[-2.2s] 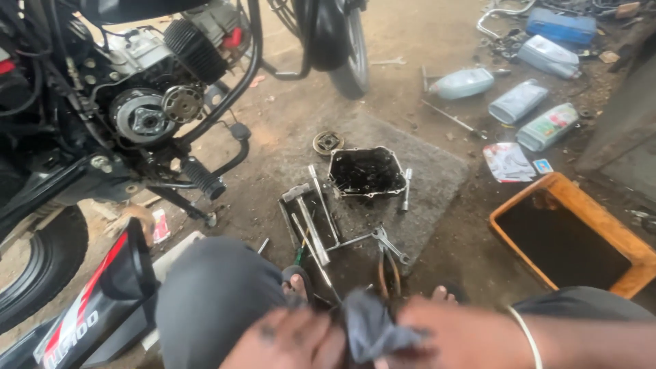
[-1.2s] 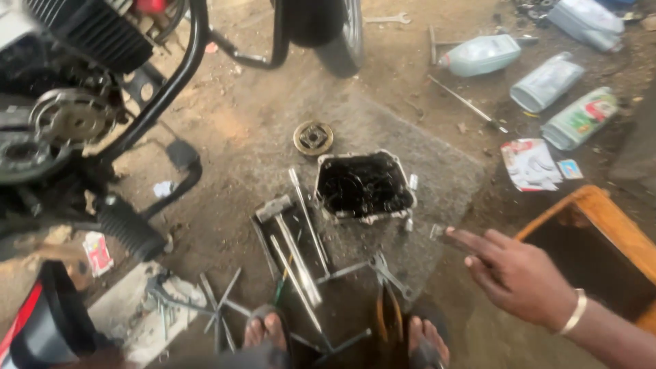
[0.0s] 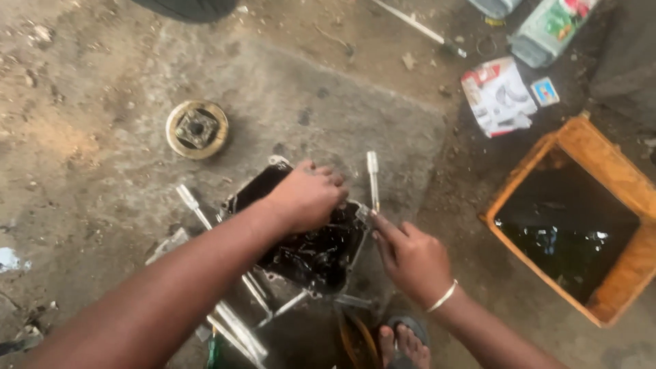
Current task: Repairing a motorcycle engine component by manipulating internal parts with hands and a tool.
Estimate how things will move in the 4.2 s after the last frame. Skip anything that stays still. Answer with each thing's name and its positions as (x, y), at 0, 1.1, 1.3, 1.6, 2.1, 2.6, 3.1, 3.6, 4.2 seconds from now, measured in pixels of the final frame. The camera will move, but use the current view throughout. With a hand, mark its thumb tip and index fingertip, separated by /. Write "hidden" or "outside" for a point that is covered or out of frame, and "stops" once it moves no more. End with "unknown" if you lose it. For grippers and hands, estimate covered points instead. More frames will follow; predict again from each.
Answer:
oily metal engine clutch cover: (297, 231) (296, 240) (296, 242) (293, 242) (296, 242) (295, 250) (293, 257) (285, 258) (283, 262)
flat metal scraper blade: (372, 223) (361, 223) (365, 226) (355, 235) (339, 213) (340, 221) (313, 210) (319, 206) (338, 232)
left hand: (326, 206)/(339, 196) (280, 236)/(251, 166) (258, 223)/(260, 165) (245, 213)/(257, 169) (239, 218)/(256, 174) (233, 224)/(256, 181) (233, 238)/(253, 189) (214, 232)/(241, 191) (220, 226)/(251, 179)
right hand: (378, 239)/(374, 217) (365, 235)/(356, 217) (371, 242)/(365, 218) (360, 260)/(349, 230) (341, 224)/(334, 207) (337, 230)/(328, 209) (310, 220)/(307, 201) (320, 221)/(309, 204) (333, 243)/(328, 226)

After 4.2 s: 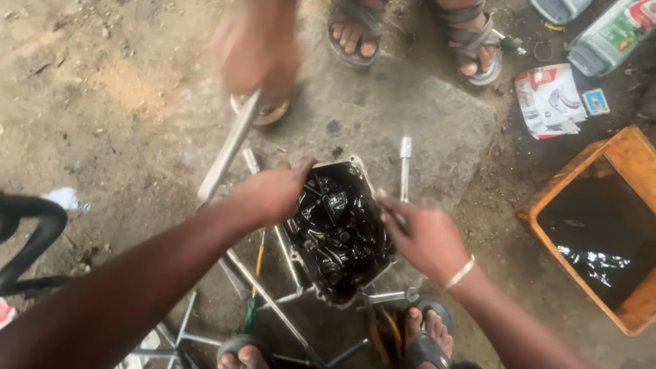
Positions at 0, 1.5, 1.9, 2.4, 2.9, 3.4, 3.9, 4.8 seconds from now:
flat metal scraper blade: (391, 208) (380, 184) (375, 182) (374, 185) (372, 185) (383, 197) (385, 179) (375, 173)
left hand: (277, 190)/(309, 149) (282, 198)/(308, 157) (285, 192)/(308, 155) (285, 200)/(303, 163) (285, 197)/(303, 167) (289, 197)/(306, 163) (293, 188)/(309, 155) (290, 185)/(307, 153)
right hand: (385, 218)/(379, 202) (380, 198)/(370, 184) (375, 194)/(366, 180) (371, 189)/(364, 171) (369, 191)/(365, 174) (379, 203)/(371, 191) (388, 191)/(375, 175) (378, 180)/(368, 171)

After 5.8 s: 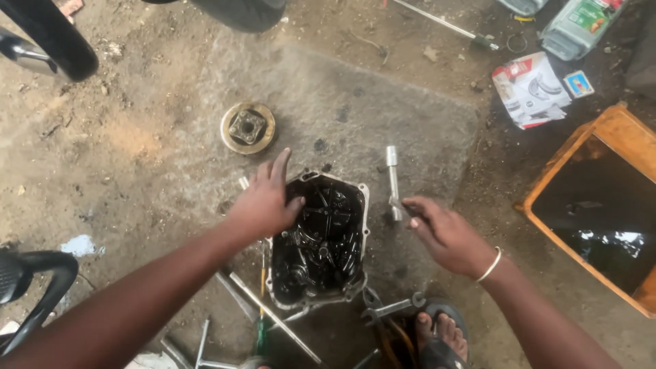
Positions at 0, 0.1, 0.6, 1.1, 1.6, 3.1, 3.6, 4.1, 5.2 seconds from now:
oily metal engine clutch cover: (318, 240) (318, 242) (326, 239) (318, 234) (323, 240) (333, 240) (340, 241) stops
flat metal scraper blade: (406, 209) (411, 216) (414, 213) (443, 216) (387, 218) (376, 203) (391, 203) (390, 207) (392, 189)
left hand: (302, 204)/(284, 152) (304, 212)/(286, 155) (299, 217)/(276, 169) (295, 213)/(273, 166) (310, 248)/(293, 164) (304, 233)/(295, 167) (311, 237)/(293, 172) (312, 235)/(294, 170) (318, 228)/(297, 163)
right hand: (409, 224)/(403, 207) (415, 221)/(408, 207) (414, 217)/(419, 209) (443, 223)/(446, 221) (387, 235)/(381, 212) (375, 215)/(373, 202) (388, 210)/(389, 194) (390, 214)/(387, 199) (389, 193)/(388, 179)

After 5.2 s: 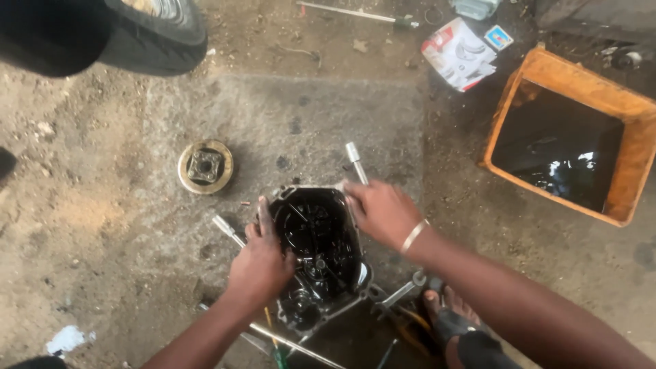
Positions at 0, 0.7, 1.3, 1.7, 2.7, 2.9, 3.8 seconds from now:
flat metal scraper blade: (351, 195) (360, 208) (350, 201) (348, 205) (327, 194) (363, 206) (345, 206)
left hand: (291, 253)/(252, 195) (274, 254)/(256, 192) (276, 264)/(258, 197) (272, 261)/(261, 193) (282, 259)/(265, 192) (276, 260)/(273, 192) (272, 254)/(277, 190)
right hand: (349, 199)/(345, 185) (363, 220)/(352, 205) (354, 211)/(347, 199) (352, 211)/(346, 202) (333, 200)/(321, 189) (362, 214)/(347, 200) (344, 218)/(329, 203)

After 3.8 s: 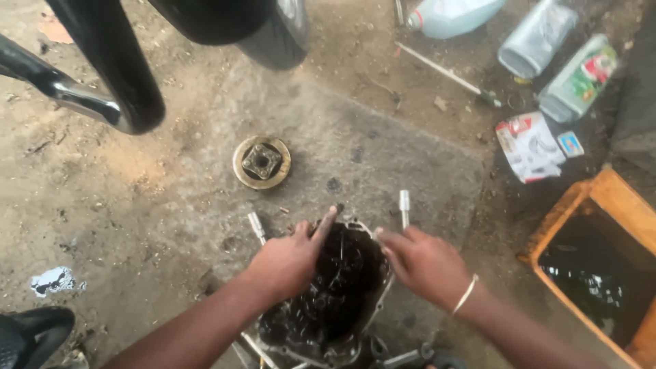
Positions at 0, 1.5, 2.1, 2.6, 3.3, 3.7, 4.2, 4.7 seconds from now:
oily metal engine clutch cover: (326, 292) (330, 339) (330, 339) (330, 339) (307, 304) (306, 297) (306, 299) (306, 303)
flat metal scraper blade: (384, 241) outside hidden hidden (375, 259) (373, 252) (383, 259) (379, 261)
right hand: (381, 252)/(369, 233) outside unknown

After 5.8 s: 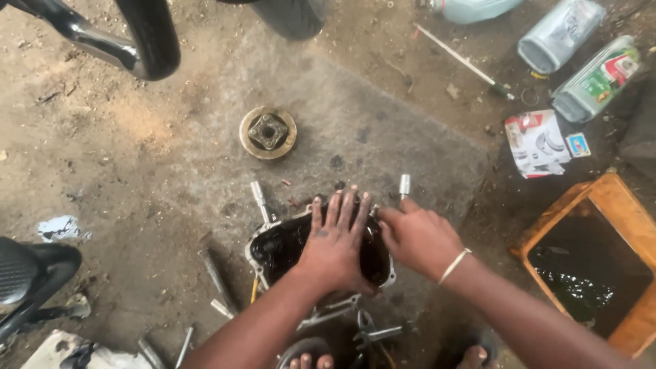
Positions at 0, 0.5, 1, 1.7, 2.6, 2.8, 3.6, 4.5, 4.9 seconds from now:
flat metal scraper blade: (381, 216) (397, 225) (388, 213) (383, 214) (397, 228) (394, 224) (406, 233) (400, 246) (399, 233)
left hand: (373, 299)/(362, 195) (373, 299)/(369, 196) stops
right hand: (386, 229)/(382, 215) (398, 237)/(390, 221) (391, 229)/(390, 218) (386, 228)/(387, 219) (398, 239)/(391, 225) (397, 235)/(396, 226) (406, 243)/(397, 228) (399, 256)/(398, 238) (399, 249)/(400, 235)

